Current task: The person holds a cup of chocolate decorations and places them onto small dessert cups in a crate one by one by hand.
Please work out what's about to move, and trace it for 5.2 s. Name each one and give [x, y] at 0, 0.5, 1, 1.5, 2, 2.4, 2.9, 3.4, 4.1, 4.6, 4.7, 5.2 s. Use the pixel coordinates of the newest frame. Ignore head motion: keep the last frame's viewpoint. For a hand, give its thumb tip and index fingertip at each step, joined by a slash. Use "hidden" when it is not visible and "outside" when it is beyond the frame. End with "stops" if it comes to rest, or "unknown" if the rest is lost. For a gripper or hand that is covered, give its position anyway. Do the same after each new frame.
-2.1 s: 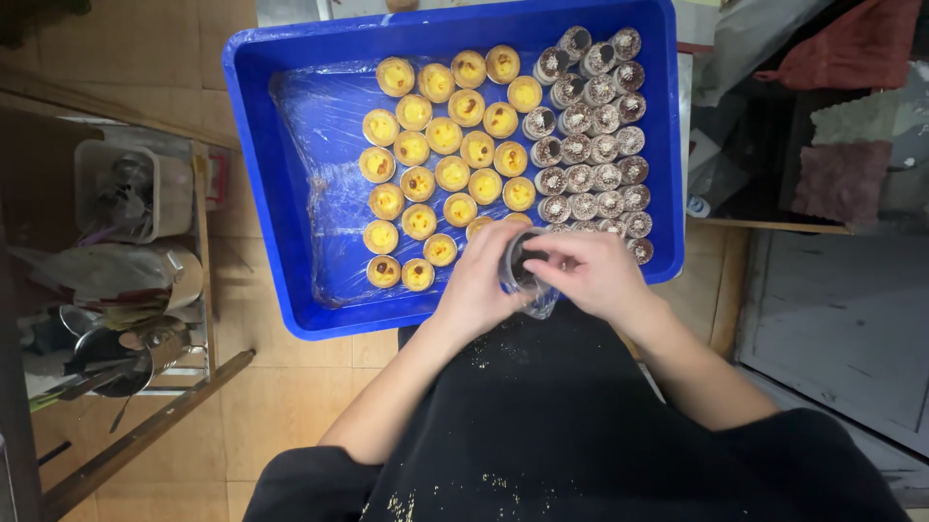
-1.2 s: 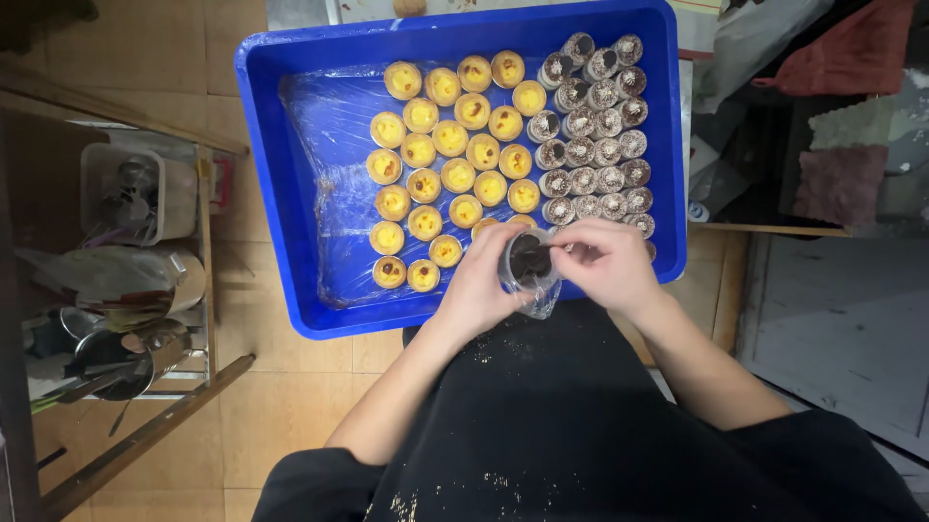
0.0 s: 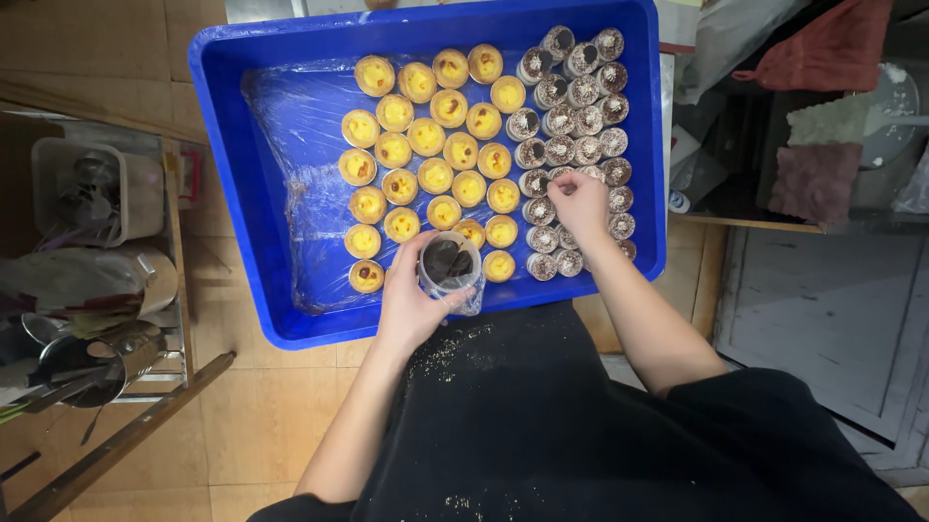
clear plastic cup of chocolate decorations: [449, 265] [446, 266] [497, 277] [490, 278] [489, 270] [481, 270] [480, 269] [478, 268] [495, 285] stops
dark chocolate disc: hidden hidden hidden hidden [543, 238] [575, 185] [574, 182] [565, 190] stops
left hand: [471, 294]/[438, 237] [466, 296]/[432, 237] [509, 304]/[493, 243] [499, 310]/[489, 244] [499, 303]/[481, 236] [497, 301]/[474, 237] [495, 301]/[471, 237] [493, 300]/[469, 237] [503, 312]/[496, 252] [496, 317]/[483, 249] [498, 318]/[484, 249] [504, 323]/[487, 251]
right hand: [551, 186]/[554, 186] [546, 184]/[551, 175] [501, 275]/[501, 254] [497, 287]/[496, 273] [548, 241]/[551, 233] [578, 188]/[584, 185] [577, 182]/[583, 176] [584, 183]/[591, 176] [510, 297]/[510, 278] [513, 275]/[512, 262] [510, 274]/[512, 265] [505, 289]/[513, 280]

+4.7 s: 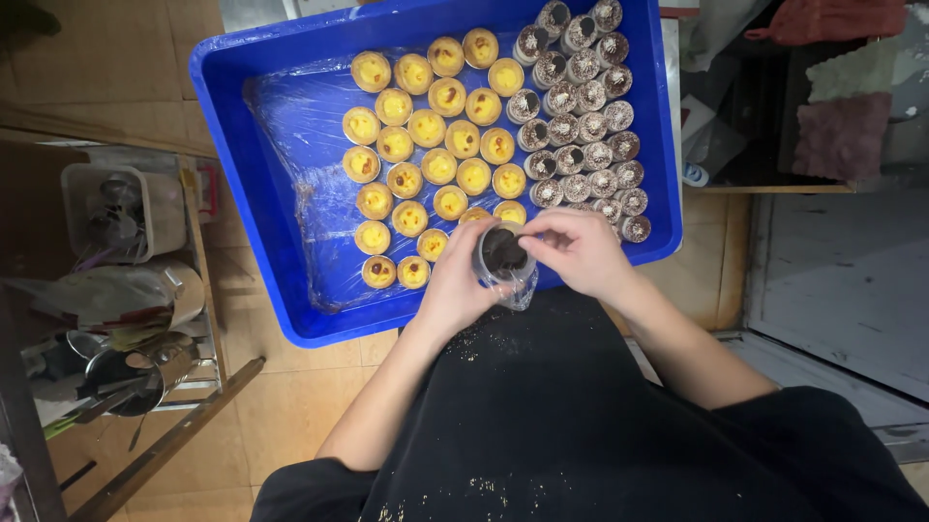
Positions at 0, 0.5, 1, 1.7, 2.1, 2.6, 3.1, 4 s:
clear plastic cup of chocolate decorations: [504, 255] [506, 259] [508, 258] [481, 252] [476, 256] [473, 257] [484, 258] [497, 266]
dark chocolate disc: hidden hidden hidden [583, 182] [556, 186] stops
left hand: [515, 291]/[496, 222] [522, 295]/[500, 224] [522, 294]/[502, 225] [499, 287]/[471, 222] [496, 288]/[467, 223] [494, 289]/[462, 228] [501, 290]/[473, 229] [506, 298]/[493, 232]
right hand: [524, 244]/[525, 235] [520, 260]/[527, 250] [525, 264]/[529, 252] [590, 188]/[591, 181] [563, 189]/[563, 186] [559, 186]/[562, 182] [555, 202]/[558, 193] [494, 260]/[496, 250]

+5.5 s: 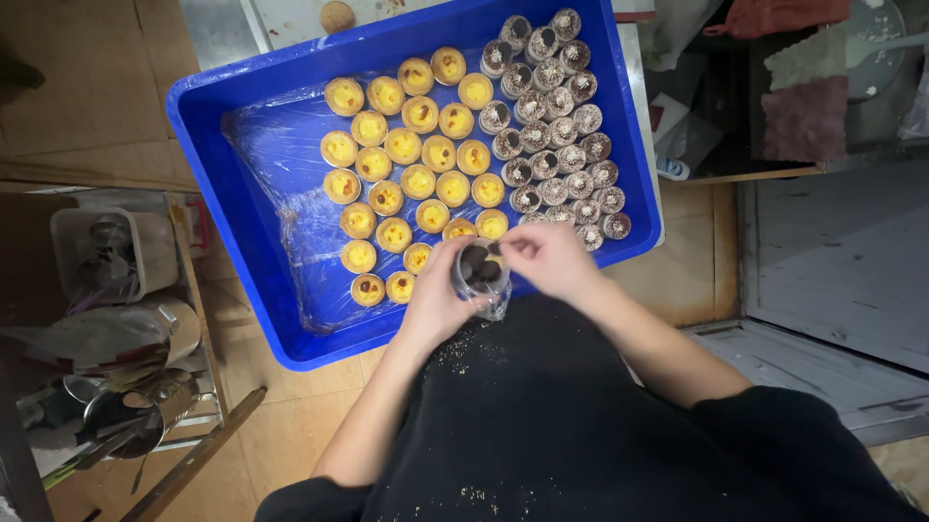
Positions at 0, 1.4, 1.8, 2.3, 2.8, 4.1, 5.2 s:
clear plastic cup of chocolate decorations: [480, 271] [452, 254] [471, 256] [495, 264] [491, 272] [468, 269] [465, 262]
dark chocolate disc: [495, 249] [533, 102] stops
dark chocolate disc: hidden hidden hidden hidden [492, 256] [559, 185] [551, 188]
left hand: [493, 302]/[472, 241] [476, 280]/[438, 227] [489, 283]/[458, 225] [501, 294]/[492, 228] [500, 302]/[485, 237] [484, 301]/[457, 239] [478, 286]/[454, 229]
right hand: [505, 252]/[503, 246] [539, 98]/[542, 96] [521, 181]/[518, 174] [509, 263]/[502, 249] [504, 261]/[502, 251] [563, 186]/[569, 179] [473, 267]/[470, 242]

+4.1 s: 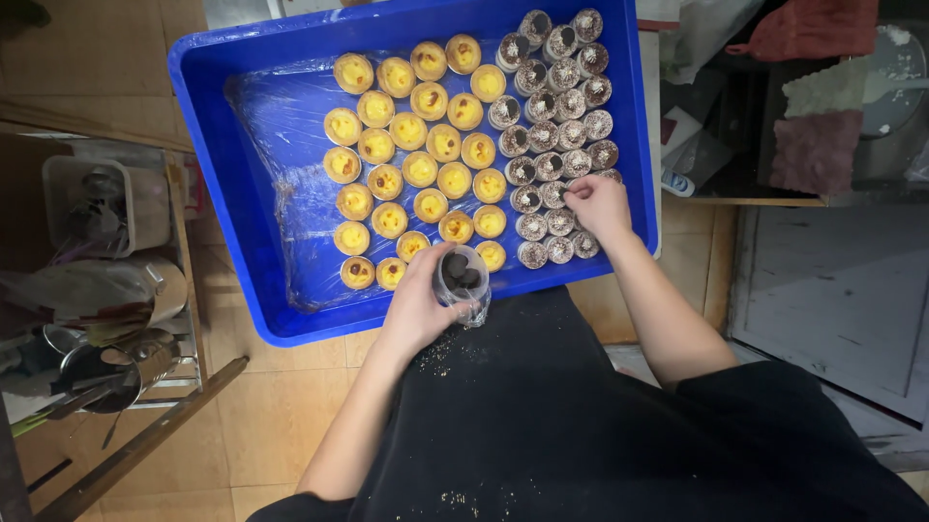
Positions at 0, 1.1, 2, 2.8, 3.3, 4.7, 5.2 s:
dark chocolate disc: hidden hidden [469, 261] [568, 229] [563, 224] stops
right hand: [566, 197]/[572, 190] [466, 276]/[466, 249] [477, 267]/[473, 258] [574, 229]/[573, 231] [578, 221]/[573, 223] [574, 223]/[571, 227] [536, 251]/[534, 243]

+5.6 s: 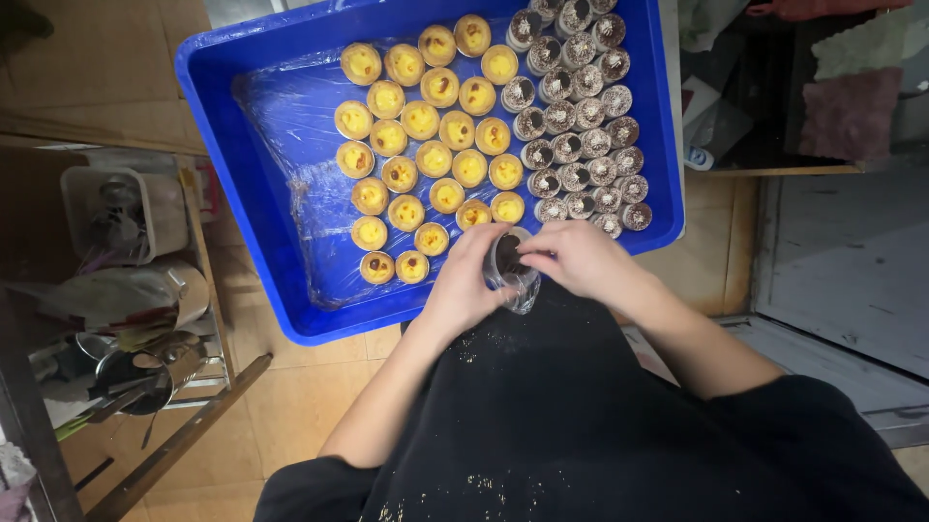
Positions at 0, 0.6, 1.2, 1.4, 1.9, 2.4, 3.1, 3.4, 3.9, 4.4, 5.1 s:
clear plastic cup of chocolate decorations: [511, 260] [493, 251] [504, 253] [503, 250] [465, 248] [466, 248] [449, 247] [447, 246] [447, 247] [447, 247] [455, 247]
dark chocolate disc: hidden [541, 229] [538, 236] [561, 211] [568, 212] [563, 209] hidden hidden hidden hidden [560, 208]
left hand: [518, 289]/[508, 227] [503, 285]/[484, 219] [513, 286]/[497, 217] [513, 284]/[494, 218] [486, 279]/[454, 217] [485, 279]/[454, 219] [470, 276]/[434, 218] [470, 275]/[432, 218] [470, 274]/[433, 217] [470, 276]/[433, 218] [476, 276]/[445, 218]
right hand: [526, 264]/[521, 251] [554, 223]/[550, 228] [549, 237]/[549, 236] [573, 212]/[572, 212] [577, 215]/[580, 213] [571, 211]/[575, 210] [529, 229]/[530, 215] [542, 224]/[548, 224] [539, 227]/[544, 225] [532, 236]/[539, 234] [577, 218]/[581, 212]

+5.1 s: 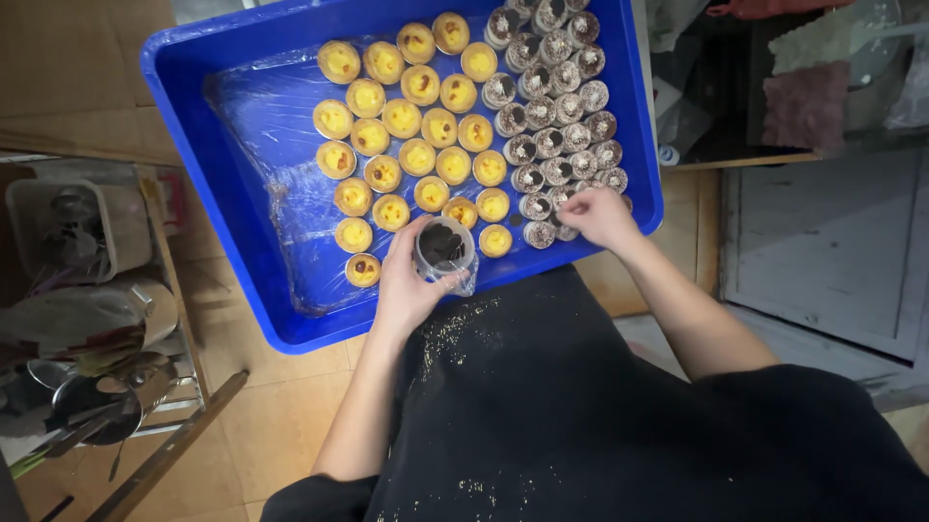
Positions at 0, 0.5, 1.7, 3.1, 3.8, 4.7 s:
clear plastic cup of chocolate decorations: [443, 248] [447, 250] [513, 261] [475, 253] [488, 255] [505, 246]
dark chocolate disc: [555, 218] [553, 229] hidden [545, 235] [545, 235] hidden
left hand: [465, 276]/[431, 219] [469, 278]/[435, 222] [523, 291]/[511, 227] [492, 286]/[464, 222] [502, 289]/[481, 225] [518, 278]/[503, 211]
right hand: [559, 216]/[563, 210] [561, 229]/[563, 225] [530, 264]/[529, 247] [579, 225]/[583, 220] [566, 219]/[571, 208] [510, 248]/[512, 237]

